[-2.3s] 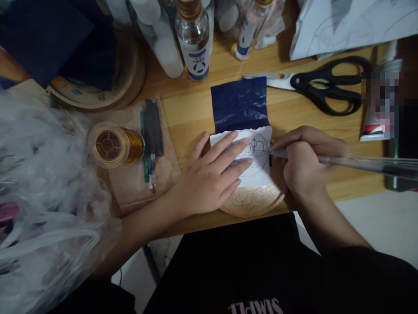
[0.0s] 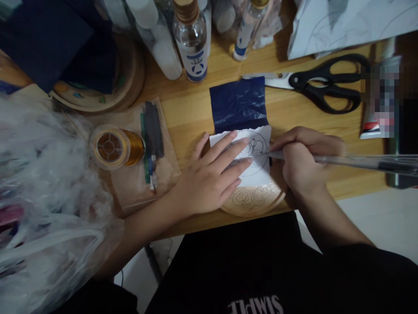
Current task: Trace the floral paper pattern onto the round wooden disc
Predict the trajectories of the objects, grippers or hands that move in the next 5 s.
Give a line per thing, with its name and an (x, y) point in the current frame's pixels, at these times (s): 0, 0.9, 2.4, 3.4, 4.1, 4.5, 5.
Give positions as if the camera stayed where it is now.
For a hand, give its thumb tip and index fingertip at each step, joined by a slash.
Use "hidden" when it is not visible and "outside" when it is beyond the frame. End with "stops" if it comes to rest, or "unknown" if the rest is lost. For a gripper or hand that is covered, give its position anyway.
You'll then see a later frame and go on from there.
clear ballpoint pen: (344, 160) (353, 163) (348, 160) (349, 160) (355, 167) stops
right hand: (286, 146)/(268, 150) (289, 140)/(272, 142) (291, 141)/(273, 142) (296, 142)/(278, 144) (290, 141)/(277, 146) (292, 142)/(279, 149) (290, 142)/(279, 150)

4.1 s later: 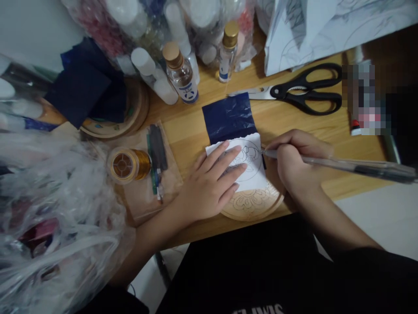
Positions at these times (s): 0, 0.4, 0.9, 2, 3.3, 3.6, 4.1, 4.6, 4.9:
clear ballpoint pen: (338, 164) (338, 165) (337, 165) (351, 171) (332, 174) stops
right hand: (279, 145)/(267, 151) (280, 146)/(269, 154) (279, 146)/(268, 154) (302, 142)/(292, 144) (273, 155)/(261, 158) (277, 153)/(264, 159) (278, 154)/(265, 158) (280, 153)/(266, 154) (279, 152)/(266, 153)

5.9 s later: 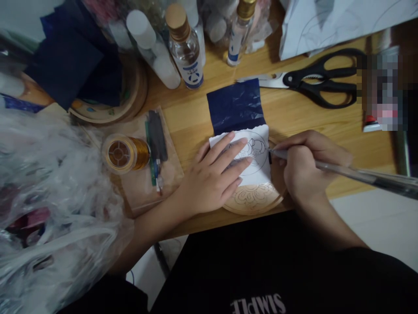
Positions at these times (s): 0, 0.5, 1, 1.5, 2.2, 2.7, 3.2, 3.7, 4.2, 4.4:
clear ballpoint pen: (344, 171) (341, 170) (340, 172) (340, 172) (358, 177) (290, 211) (287, 216) (277, 213) stops
right hand: (290, 149)/(274, 149) (288, 147)/(272, 150) (286, 150)/(270, 152) (291, 150)/(274, 150) (301, 145)/(289, 144) (265, 177)/(258, 172) (266, 181)/(257, 175) (260, 180)/(255, 173) (258, 180)/(253, 173) (259, 179)/(251, 172)

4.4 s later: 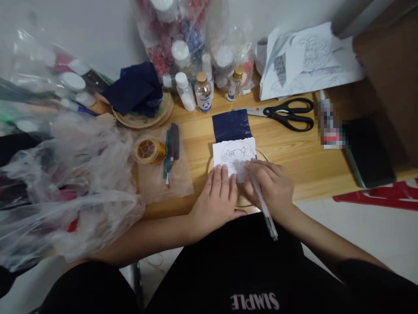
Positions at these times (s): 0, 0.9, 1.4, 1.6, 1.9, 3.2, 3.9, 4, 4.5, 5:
clear ballpoint pen: (262, 203) (302, 176) (289, 168) (281, 165) stops
left hand: (247, 213)/(233, 175) (248, 210)/(235, 176) (248, 208)/(235, 176) (248, 207)/(234, 177) stops
right hand: (249, 176)/(243, 169) (261, 155)/(260, 150) (249, 142)/(244, 146) (243, 147)/(236, 154) (241, 153)/(235, 156) (244, 156)/(234, 156) stops

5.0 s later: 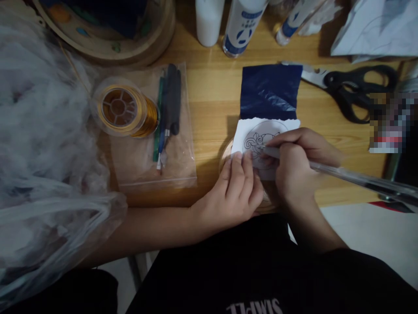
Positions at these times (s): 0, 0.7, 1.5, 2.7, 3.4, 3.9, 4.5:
clear ballpoint pen: (340, 174) (339, 176) (342, 175) (351, 176) (349, 176) (341, 175) (343, 176)

